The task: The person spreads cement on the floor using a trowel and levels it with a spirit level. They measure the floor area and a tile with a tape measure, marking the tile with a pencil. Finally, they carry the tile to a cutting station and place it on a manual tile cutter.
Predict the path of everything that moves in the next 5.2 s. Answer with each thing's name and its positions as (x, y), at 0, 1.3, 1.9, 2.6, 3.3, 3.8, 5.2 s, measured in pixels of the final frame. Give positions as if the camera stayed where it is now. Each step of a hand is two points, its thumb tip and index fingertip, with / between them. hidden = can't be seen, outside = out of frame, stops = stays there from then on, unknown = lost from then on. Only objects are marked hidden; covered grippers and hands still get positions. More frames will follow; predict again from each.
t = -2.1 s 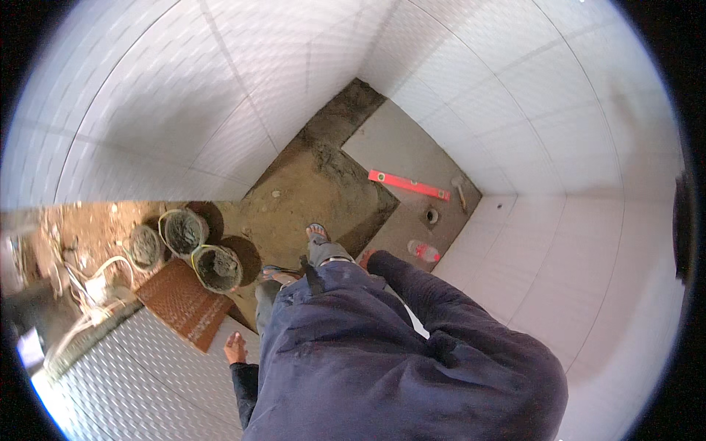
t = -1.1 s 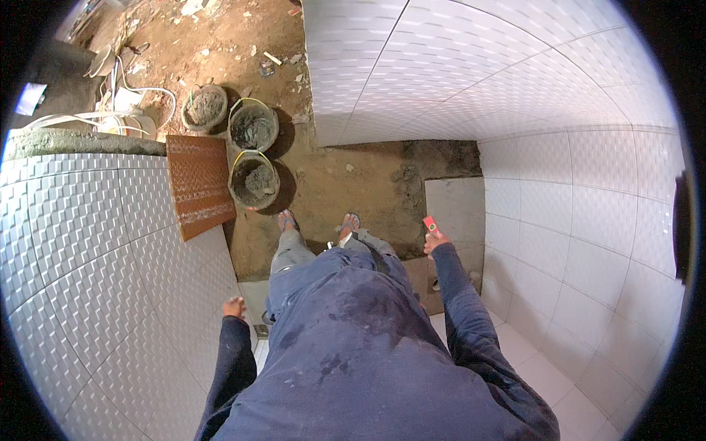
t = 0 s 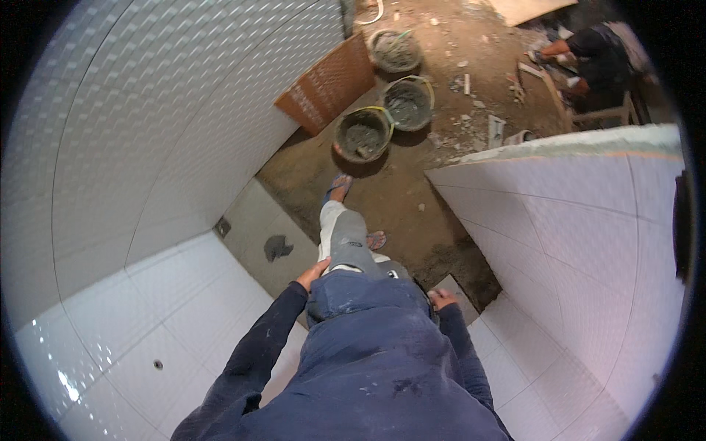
pink and green tape measure with yellow blade: hidden hidden (308, 322) (308, 322) (308, 322) hidden (377, 271)
left hand: (327, 254)/(336, 261) (279, 100)/(278, 101) (329, 65)/(333, 65) (355, 129)/(355, 121) (388, 240)/(400, 224) (406, 253)/(412, 238) (458, 265)/(458, 264)
right hand: (430, 293)/(433, 290) (369, 241)/(363, 247) (290, 223)/(286, 226) (306, 266)/(302, 266) (307, 289)/(306, 291) (303, 266)/(303, 269) (414, 281)/(413, 284)

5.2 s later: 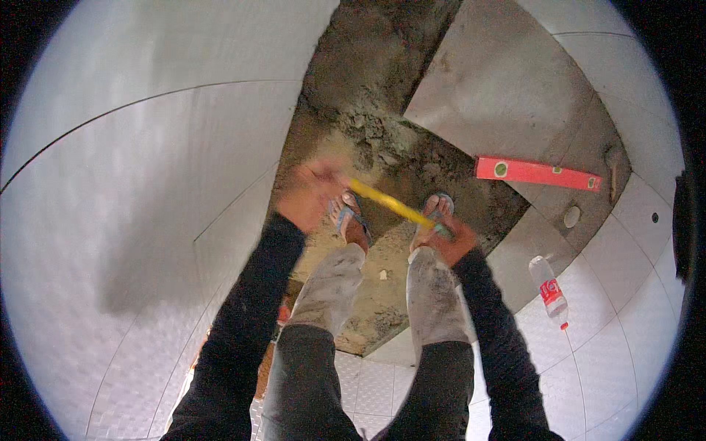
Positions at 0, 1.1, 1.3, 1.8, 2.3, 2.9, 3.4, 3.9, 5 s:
pink and green tape measure with yellow blade: (442, 230) (542, 181) (530, 173) (509, 167) (516, 166) (497, 158) (488, 160) (475, 159) (479, 160)
left hand: (340, 182)/(344, 168) (416, 136)/(415, 138) (373, 96)/(380, 95) (341, 87)/(345, 88) (344, 91)/(347, 90) (333, 87)/(334, 85) stops
right hand: (433, 238)/(443, 224) (516, 172)/(519, 179) (503, 169)/(508, 175) (484, 164)/(494, 168) (488, 163)/(503, 159) (474, 154)/(489, 153) (472, 155)/(486, 153) stops

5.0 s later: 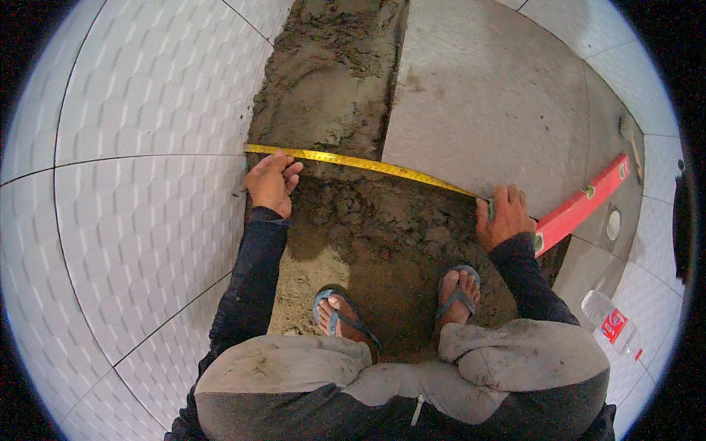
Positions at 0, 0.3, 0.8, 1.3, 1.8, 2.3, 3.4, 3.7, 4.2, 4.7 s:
pink and green tape measure with yellow blade: (491, 207) (491, 201) (556, 76) (511, 15) (506, 13) (507, 14) (511, 14) (517, 20) (518, 19) (529, 41)
left hand: (281, 154)/(282, 155) (279, 153)/(282, 153) (283, 152)/(292, 152) (292, 157)/(302, 157) (295, 160)/(303, 161) unknown
right hand: (484, 202)/(499, 197) (484, 202)/(500, 191) (541, 73)/(552, 69) (502, 15)/(512, 9) (496, 10)/(508, 10) (497, 10)/(509, 9) (500, 12)/(511, 8) (505, 16)/(519, 12) (506, 16)/(517, 13) (517, 36)/(529, 45)

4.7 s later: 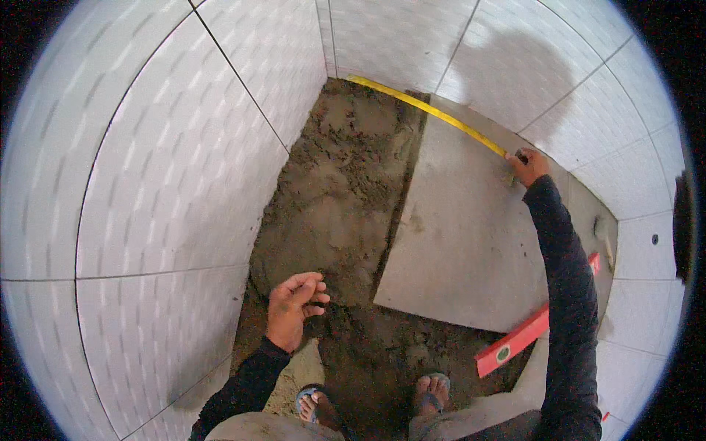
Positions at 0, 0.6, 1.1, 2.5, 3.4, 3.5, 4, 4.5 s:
pink and green tape measure with yellow blade: (520, 159) (401, 369) (354, 406) (356, 408) (336, 367) (334, 367) (324, 367) (330, 366)
red spirit level: (539, 323) (539, 323) (539, 323) (427, 355) (392, 344) stops
left hand: (312, 280)/(318, 277) (398, 336)/(409, 332) (341, 359)/(353, 366) (357, 375)/(368, 371) (319, 332)/(331, 336) (318, 331)/(331, 335) (308, 334)/(323, 336) (319, 331)/(325, 332)
right hand: (509, 156)/(519, 162) (389, 358)/(379, 343) (526, 304)/(530, 292) (459, 383)/(469, 353) (425, 365)/(426, 340) (426, 363)/(430, 341) (425, 362)/(432, 339) (450, 364)/(455, 346)

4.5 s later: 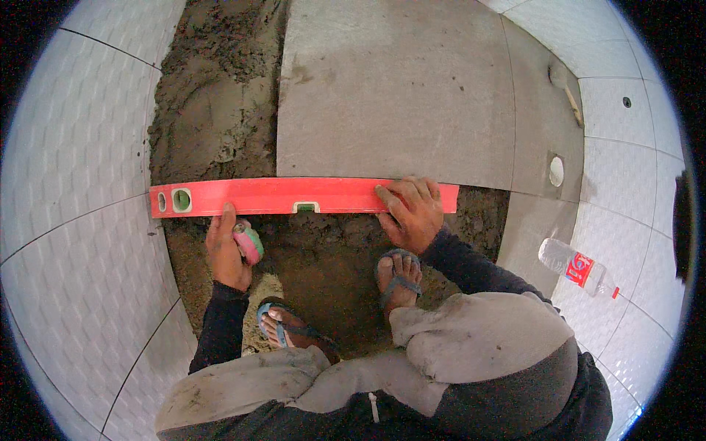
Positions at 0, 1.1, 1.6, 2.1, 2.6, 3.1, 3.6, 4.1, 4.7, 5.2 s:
pink and green tape measure with yellow blade: (249, 244) (286, 299) (215, 344) (205, 285) (206, 282) stops
red spirit level: (306, 196) (292, 196) stops
left hand: (224, 206)/(236, 209) (304, 273)/(248, 203) (215, 311)/(226, 310) (182, 259)/(199, 267) (178, 252)/(193, 259) stops
right hand: (384, 216)/(378, 189) (299, 271)/(294, 259) outside (216, 16)/(221, 16) (215, 12)/(219, 13) (213, 5)/(216, 14) stops

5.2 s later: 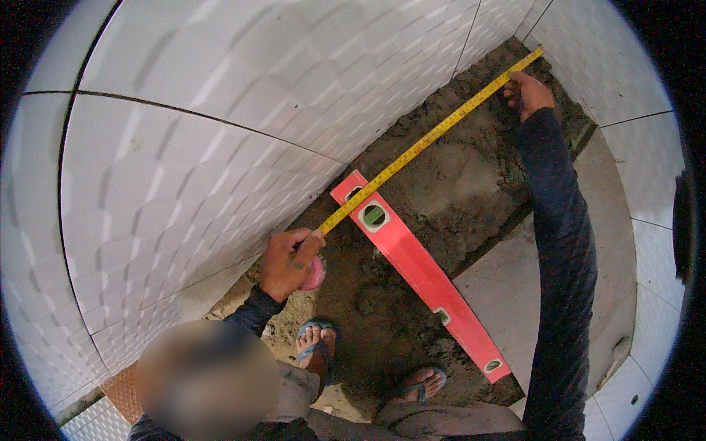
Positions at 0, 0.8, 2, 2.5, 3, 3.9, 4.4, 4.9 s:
pink and green tape measure with yellow blade: (312, 272) (313, 272) (303, 312) (215, 383) (227, 376) (248, 353) (277, 385) (191, 318)
red spirit level: (445, 300) (445, 300) (445, 300) (417, 279) (443, 304) (415, 365) (415, 365) hidden
left hand: (318, 238)/(317, 246) (318, 237)/(316, 246) (313, 278)/(316, 281) (203, 369)/(211, 377) (220, 386)/(223, 387) (200, 388)/(213, 391) (213, 415)/(219, 406) (150, 419)/(148, 404)
right hand: (513, 70)/(504, 76) (513, 69)/(506, 74) (479, 120)/(472, 129) (398, 296)/(412, 268) (445, 313)/(460, 288) (469, 329)/(492, 303) (441, 349)/(453, 303) (161, 415)/(162, 394)

